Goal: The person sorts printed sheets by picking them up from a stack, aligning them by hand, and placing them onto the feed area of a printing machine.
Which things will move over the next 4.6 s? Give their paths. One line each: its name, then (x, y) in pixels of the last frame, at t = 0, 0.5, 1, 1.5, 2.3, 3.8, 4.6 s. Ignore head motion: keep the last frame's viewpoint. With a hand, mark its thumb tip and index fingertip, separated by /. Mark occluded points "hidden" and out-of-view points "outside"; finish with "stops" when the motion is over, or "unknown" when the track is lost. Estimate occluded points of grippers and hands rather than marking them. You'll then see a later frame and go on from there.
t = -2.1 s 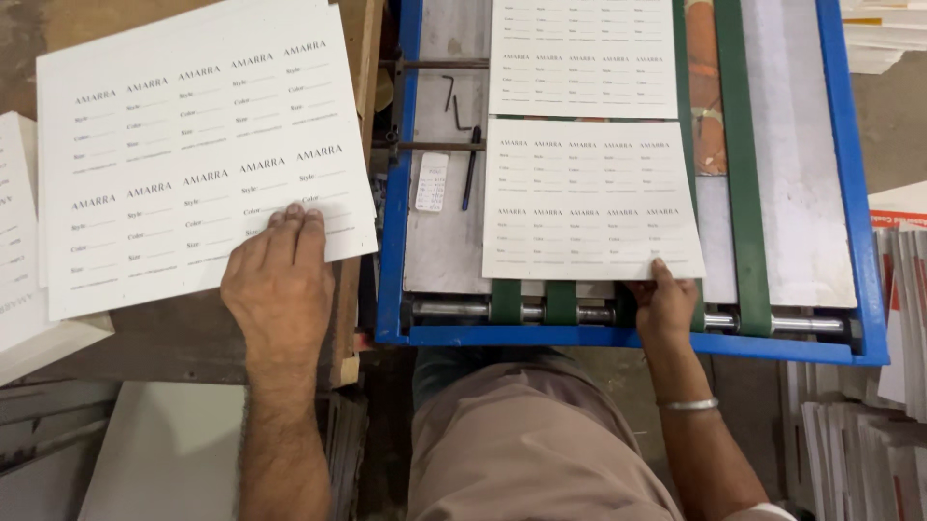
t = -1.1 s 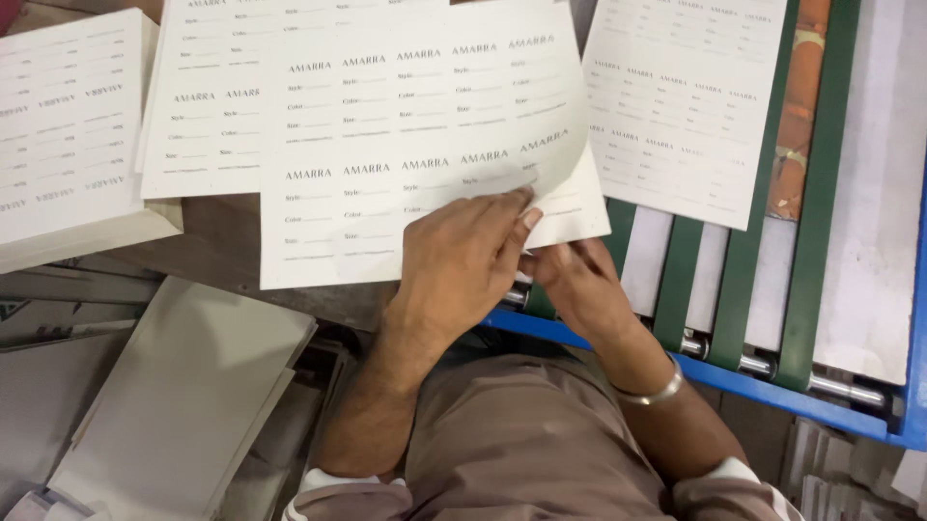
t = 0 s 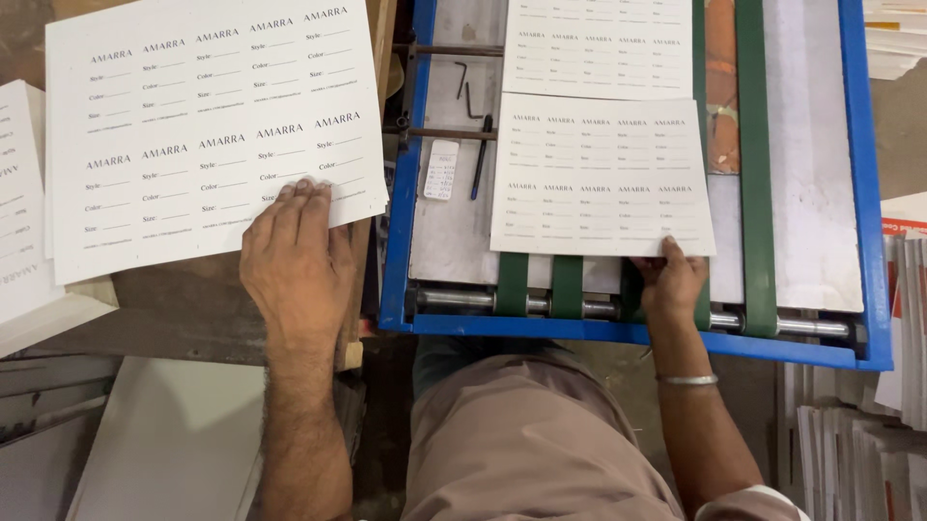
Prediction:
white printed label sheet: (601, 174) (548, 42) (548, 42) (548, 42) (548, 42) hidden hidden
white printed label sheet: (214, 133) (202, 136) (516, 120) (600, 202) (581, 146) (581, 146) hidden
white printed label sheet: hidden hidden (196, 126) (196, 136) (196, 167) (597, 184) (576, 40)
white printed label sheet: hidden hidden hidden hidden hidden (213, 157) (264, 181)
left hand: (328, 219)/(322, 191) (305, 210)/(302, 179) (447, 238)/(422, 191) (319, 206)/(320, 186) (316, 231)/(316, 219) (335, 227)/(312, 199) (356, 245)/(353, 191)
right hand: (669, 238)/(668, 229) (632, 225)/(621, 220) (627, 202)/(617, 197) (679, 265)/(678, 259) (645, 237)/(635, 231) (664, 249)/(666, 241) (577, 242)/(559, 223)

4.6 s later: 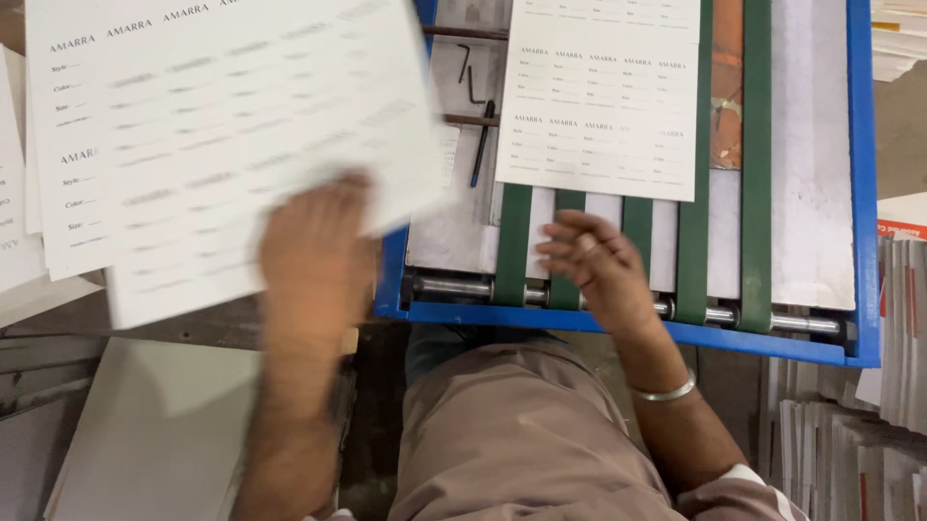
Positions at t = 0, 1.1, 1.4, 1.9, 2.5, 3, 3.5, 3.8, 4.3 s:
white printed label sheet: (275, 162) (598, 190) (602, 153) (607, 28) (607, 28) (607, 28) (607, 28) hidden hidden
white printed label sheet: (80, 116) (216, 145) (217, 144) (296, 155) (608, 149) (604, 187) (601, 143) (618, 123) (618, 123)
white printed label sheet: hidden hidden hidden (84, 133) (206, 123) (225, 134) (203, 127) (366, 148) (604, 143)
white printed label sheet: hidden hidden hidden hidden hidden hidden hidden (113, 146) (210, 128)
left hand: (361, 233)/(361, 177) (335, 196)/(341, 184) (347, 218)/(347, 187) (390, 241)/(392, 193) (342, 200)/(334, 153) (340, 196)/(343, 188) (287, 206)/(285, 178) (468, 251)/(466, 207) (345, 200)/(343, 147)
right hand: (583, 241)/(565, 221) (669, 263)/(671, 253) (665, 217)/(661, 208) (590, 242)/(573, 222) (695, 228)/(700, 221) (680, 261)/(680, 253) (659, 231)/(645, 227) (559, 273)/(535, 243) (682, 218)/(684, 213)

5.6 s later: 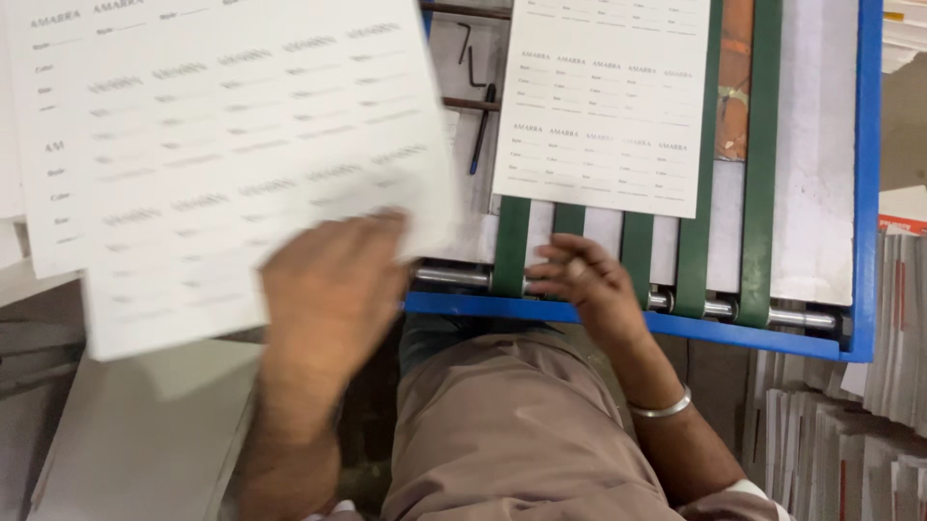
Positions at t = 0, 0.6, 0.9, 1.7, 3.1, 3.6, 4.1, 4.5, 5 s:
white printed label sheet: (268, 174) (558, 153) (599, 210) (588, 155) (647, 19) (647, 19) hidden hidden hidden
white printed label sheet: (51, 123) (198, 135) (189, 116) (195, 141) (634, 194) (636, 145) (681, 8) stops
white printed label sheet: hidden hidden hidden hidden (283, 98) (242, 122) (246, 103) (536, 72) (713, 140)
white printed label sheet: hidden hidden hidden hidden hidden hidden hidden (226, 113) (257, 98)
left hand: (403, 253)/(394, 217) (335, 223)/(327, 194) (346, 217)/(320, 176) (306, 226)/(302, 207) (320, 219)/(323, 170) (297, 218)/(310, 189) (298, 205)/(305, 158) (478, 256)/(457, 193) (308, 197)/(308, 178)
right hand: (568, 263)/(555, 238) (681, 224)/(684, 213) (687, 285)/(686, 277) (665, 244)/(654, 240) (673, 291)/(673, 278) (676, 216)/(665, 209) (630, 232)/(620, 220) (557, 209)/(545, 202) (676, 256)/(678, 255)

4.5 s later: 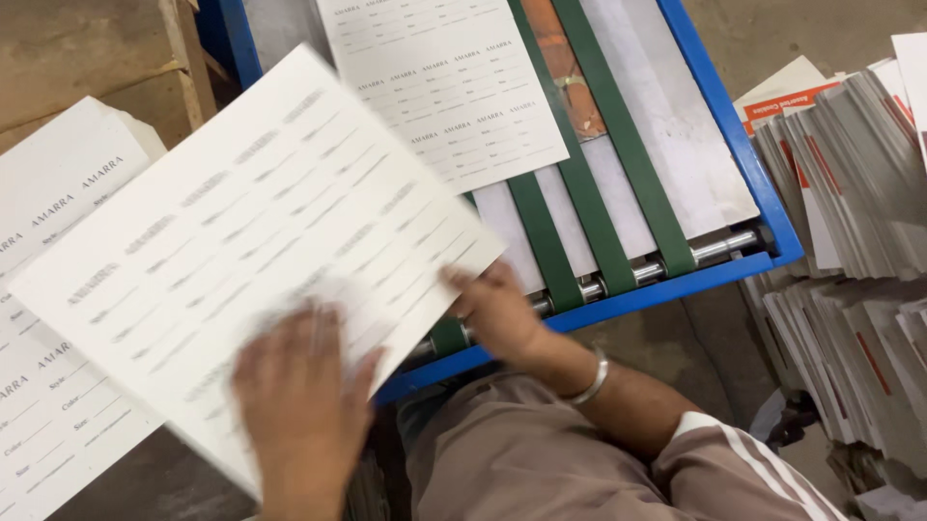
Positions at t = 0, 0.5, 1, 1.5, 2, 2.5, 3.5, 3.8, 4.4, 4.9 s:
white printed label sheet: (261, 268) (468, 229) (421, 222) (370, 201) (370, 201) (370, 201) hidden hidden hidden hidden
white printed label sheet: (51, 376) (78, 346) (79, 361) (47, 371) (242, 288) (485, 228) (354, 221) stops
white printed label sheet: hidden hidden hidden hidden (20, 374) (62, 360) (11, 407) (200, 338) (485, 223) (465, 197)
white printed label sheet: hidden hidden hidden hidden hidden hidden hidden outside (67, 371) (78, 367)
left hand: (377, 362)/(330, 315) (188, 388)/(179, 372) (213, 385)/(203, 362) (190, 405)/(174, 365) (376, 348)/(338, 311) (213, 365)/(201, 339) (201, 372)/(179, 332) (423, 333)/(394, 298) (232, 356)/(222, 335) (239, 378)/(219, 337)
right hand: (444, 271)/(436, 265) (588, 247)/(591, 244) (556, 224)/(548, 224) (533, 236)/(525, 232) (483, 260)/(473, 248) (596, 247)/(599, 243) (500, 264)/(486, 256) (454, 278)/(436, 252) (595, 234)/(601, 226) (567, 218)/(564, 205)

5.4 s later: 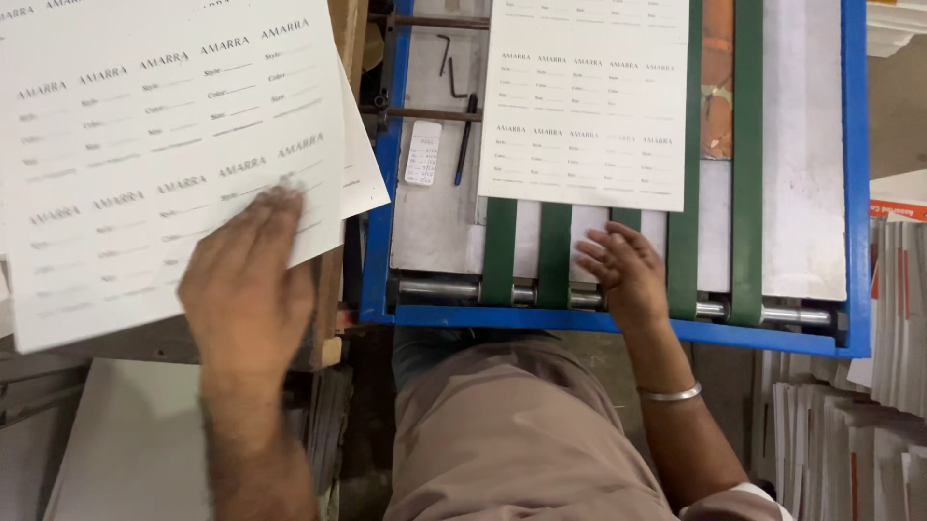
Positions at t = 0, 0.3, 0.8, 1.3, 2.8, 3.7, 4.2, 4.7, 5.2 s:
white printed label sheet: (174, 174) (356, 174) (590, 172) (587, 181) (601, 35) (601, 35) hidden hidden hidden
white printed label sheet: hidden (100, 170) (164, 150) (190, 159) (376, 134) (587, 133) (592, 17) stops
white printed label sheet: hidden hidden hidden hidden (110, 183) (191, 165) (186, 164) (515, 143) (584, 182)
left hand: (302, 246)/(298, 192) (514, 299)/(499, 226) (302, 211)/(294, 165) (322, 229)/(316, 204) (513, 265)/(502, 203) (318, 232)/(321, 206) (293, 237)/(291, 193) (391, 246)/(355, 191) (311, 219)/(311, 200)
right hand: (616, 234)/(608, 223) (537, 256)/(516, 225) (693, 236)/(700, 220) (674, 250)/(698, 234) (528, 221)/(508, 196) (660, 197)/(659, 184) (586, 224)/(571, 211) (629, 205)/(624, 196) (646, 255)/(644, 249)

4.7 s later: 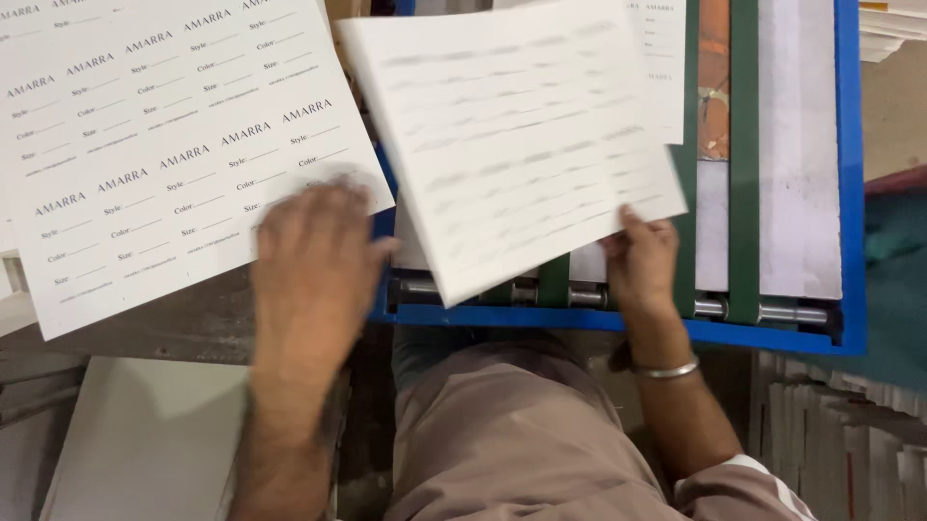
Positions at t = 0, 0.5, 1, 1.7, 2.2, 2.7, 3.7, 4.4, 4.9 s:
white printed label sheet: (514, 145) (583, 182) (583, 136) (593, 34) (593, 34) (593, 34) hidden hidden hidden
white printed label sheet: (188, 156) (187, 161) (192, 175) (422, 167) (590, 204) (590, 158) (583, 23) stops
white printed label sheet: hidden hidden hidden (157, 177) (188, 155) (199, 167) (578, 146) (583, 175) (582, 124)
white printed label sheet: hidden hidden hidden hidden hidden hidden (192, 144) (175, 167) (171, 176)
left hand: (391, 248)/(355, 194) (311, 222)/(310, 203) (322, 257)/(313, 213) (454, 270)/(426, 215) (302, 211)/(307, 184) (317, 230)/(320, 205) (364, 220)/(337, 169) (314, 219)/(298, 188) (291, 251)/(286, 201)
right hand: (629, 205)/(623, 196) (645, 255)/(643, 249) (642, 217)/(630, 216) (585, 224)/(586, 212) (658, 276)/(657, 271) (643, 230)/(634, 223) (672, 218)/(674, 209) (649, 245)/(648, 237) (640, 231)/(629, 228)

